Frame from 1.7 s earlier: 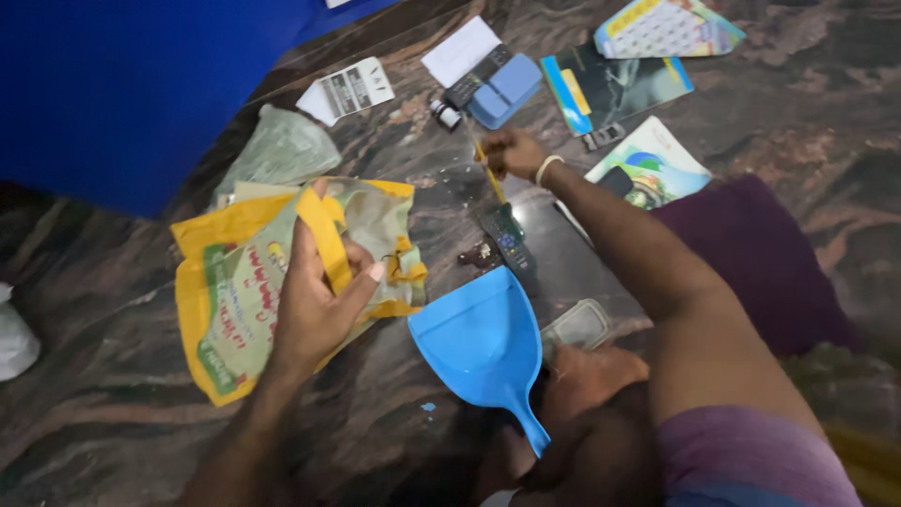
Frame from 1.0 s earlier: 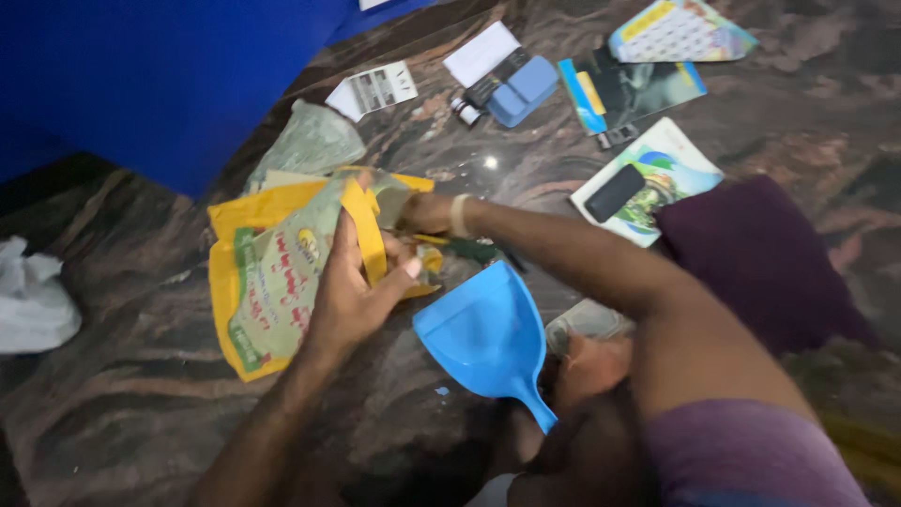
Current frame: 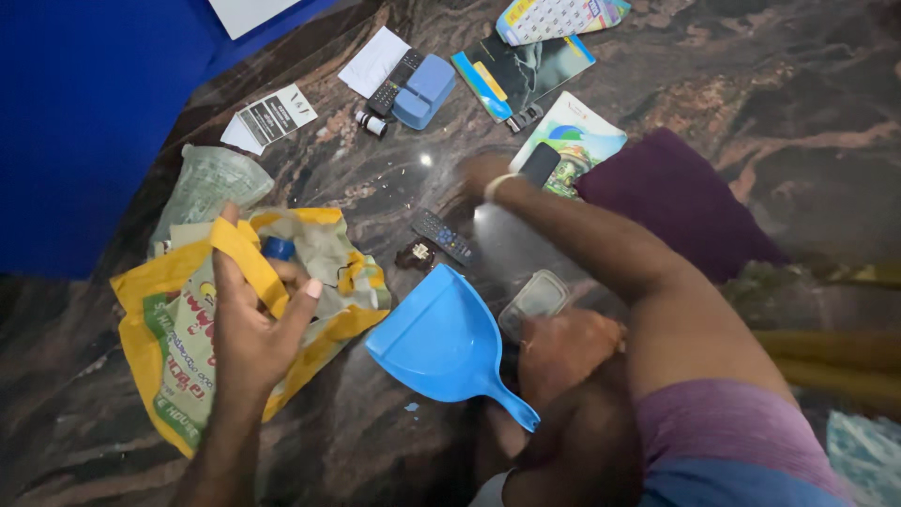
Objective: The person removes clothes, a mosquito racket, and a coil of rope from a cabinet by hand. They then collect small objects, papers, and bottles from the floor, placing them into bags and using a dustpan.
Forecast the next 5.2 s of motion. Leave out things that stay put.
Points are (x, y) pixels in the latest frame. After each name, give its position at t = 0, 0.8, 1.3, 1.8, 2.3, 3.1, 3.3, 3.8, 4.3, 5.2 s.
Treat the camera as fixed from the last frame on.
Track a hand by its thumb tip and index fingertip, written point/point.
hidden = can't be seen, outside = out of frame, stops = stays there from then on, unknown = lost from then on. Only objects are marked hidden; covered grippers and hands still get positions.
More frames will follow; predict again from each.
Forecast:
yellow and green printed tote bag: (232, 324) (235, 318) (236, 330) (238, 346) (227, 353) (232, 350) (243, 333) (212, 368) (230, 344) (221, 293)
black oblong case: (538, 166) (394, 250) hidden hidden hidden hidden hidden hidden hidden hidden
black remote control: (394, 83) (394, 83) (394, 83) (394, 83) (394, 83) (412, 193) (411, 203) hidden hidden hidden
blue plastic divided box: (424, 92) (424, 92) (424, 92) (424, 92) (424, 92) (475, 156) (463, 232) stops
white folded paper: (373, 61) (373, 61) (373, 61) (373, 61) (373, 61) (373, 61) (373, 61) (373, 61) (373, 61) (345, 96)
left hand: (313, 287)/(232, 212) (340, 284)/(262, 202) (310, 277)/(221, 207) (319, 318)/(294, 317) (306, 318)/(278, 299) (301, 294)/(286, 280) (297, 282)/(290, 280) (254, 285)/(239, 239) (241, 223)/(200, 175) (302, 229)/(276, 206)
right hand: (471, 185)/(467, 179) (410, 242)/(383, 236) (325, 341)/(317, 337) (439, 159)/(445, 152) (480, 147)/(489, 135) (423, 178)/(413, 166) (425, 209)/(417, 185) (293, 314)/(294, 313) (324, 304)/(317, 303) (394, 106)/(377, 77)

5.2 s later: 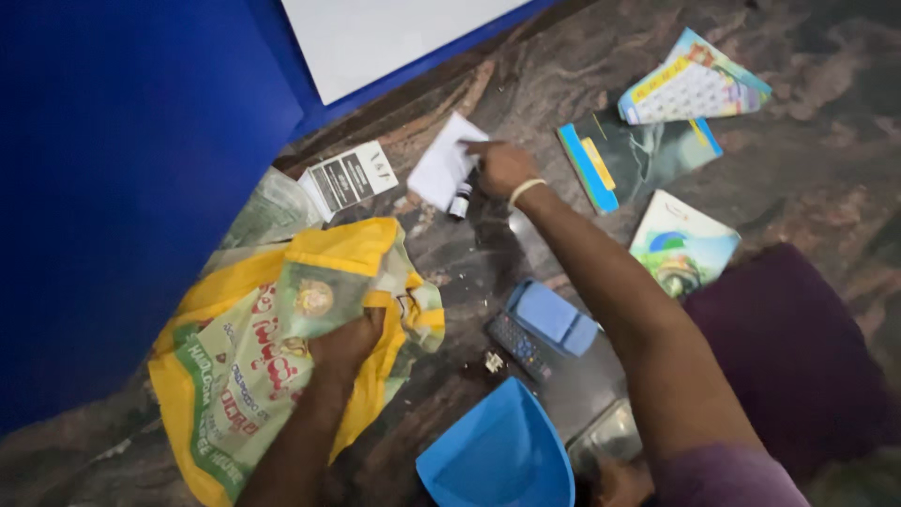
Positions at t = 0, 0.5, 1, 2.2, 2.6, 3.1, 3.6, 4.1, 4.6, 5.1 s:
yellow and green printed tote bag: (289, 352) (288, 356) (287, 349) (316, 480) outside outside outside outside (318, 433) (330, 453)
dark remote with blue buttons: (520, 346) (520, 346) (520, 346) (520, 346) (521, 325) hidden hidden hidden hidden hidden
blue plastic divided box: (552, 317) (552, 317) (552, 317) (552, 386) (469, 446) stops
white folded paper: (446, 162) (454, 203) stops
small dark stick: hidden (492, 140) hidden (545, 300) stops
left hand: (379, 294)/(356, 263) (379, 304)/(356, 276) (391, 320)/(381, 279) (310, 433)/(306, 352) outside/(341, 397) outside/(341, 413) outside/(337, 406) outside/(333, 399) outside/(282, 396) outside/(101, 412)
right hand: (487, 169)/(475, 137) (496, 177)/(491, 159) (488, 252)/(485, 247) (558, 298)/(584, 258) (517, 343)/(520, 316) (321, 434)/(308, 406) (496, 359)/(494, 333) (416, 395)/(401, 387) (429, 308)/(425, 299) (460, 387)/(432, 357)

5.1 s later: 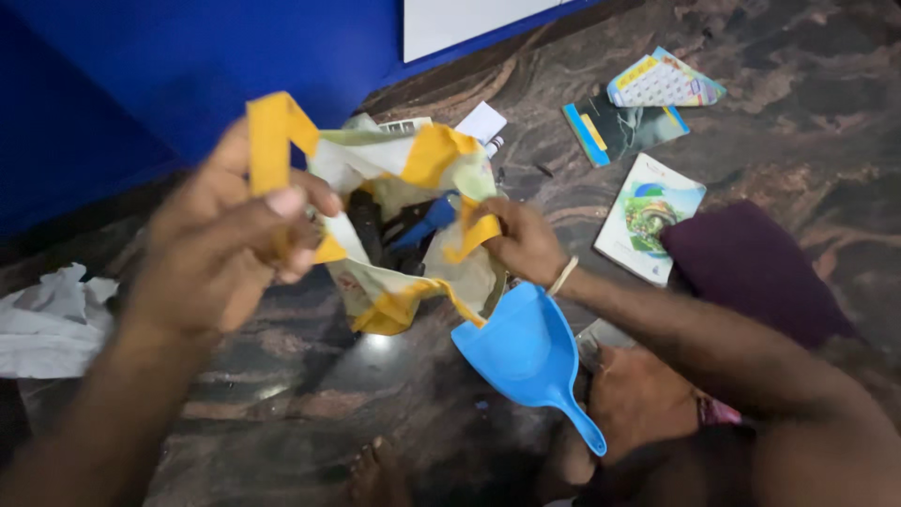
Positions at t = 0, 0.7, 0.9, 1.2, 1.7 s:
yellow and green printed tote bag: (401, 232) (364, 269) (378, 259) (363, 261) (390, 234)
left hand: (285, 199)/(295, 108) (399, 251)/(370, 144) (388, 274)/(398, 174) (388, 322)/(420, 222) (444, 326)/(472, 282)
right hand: (487, 244)/(467, 215) (418, 204)/(409, 187) (473, 219)/(442, 169) (430, 261)/(397, 199) (445, 228)/(439, 181)

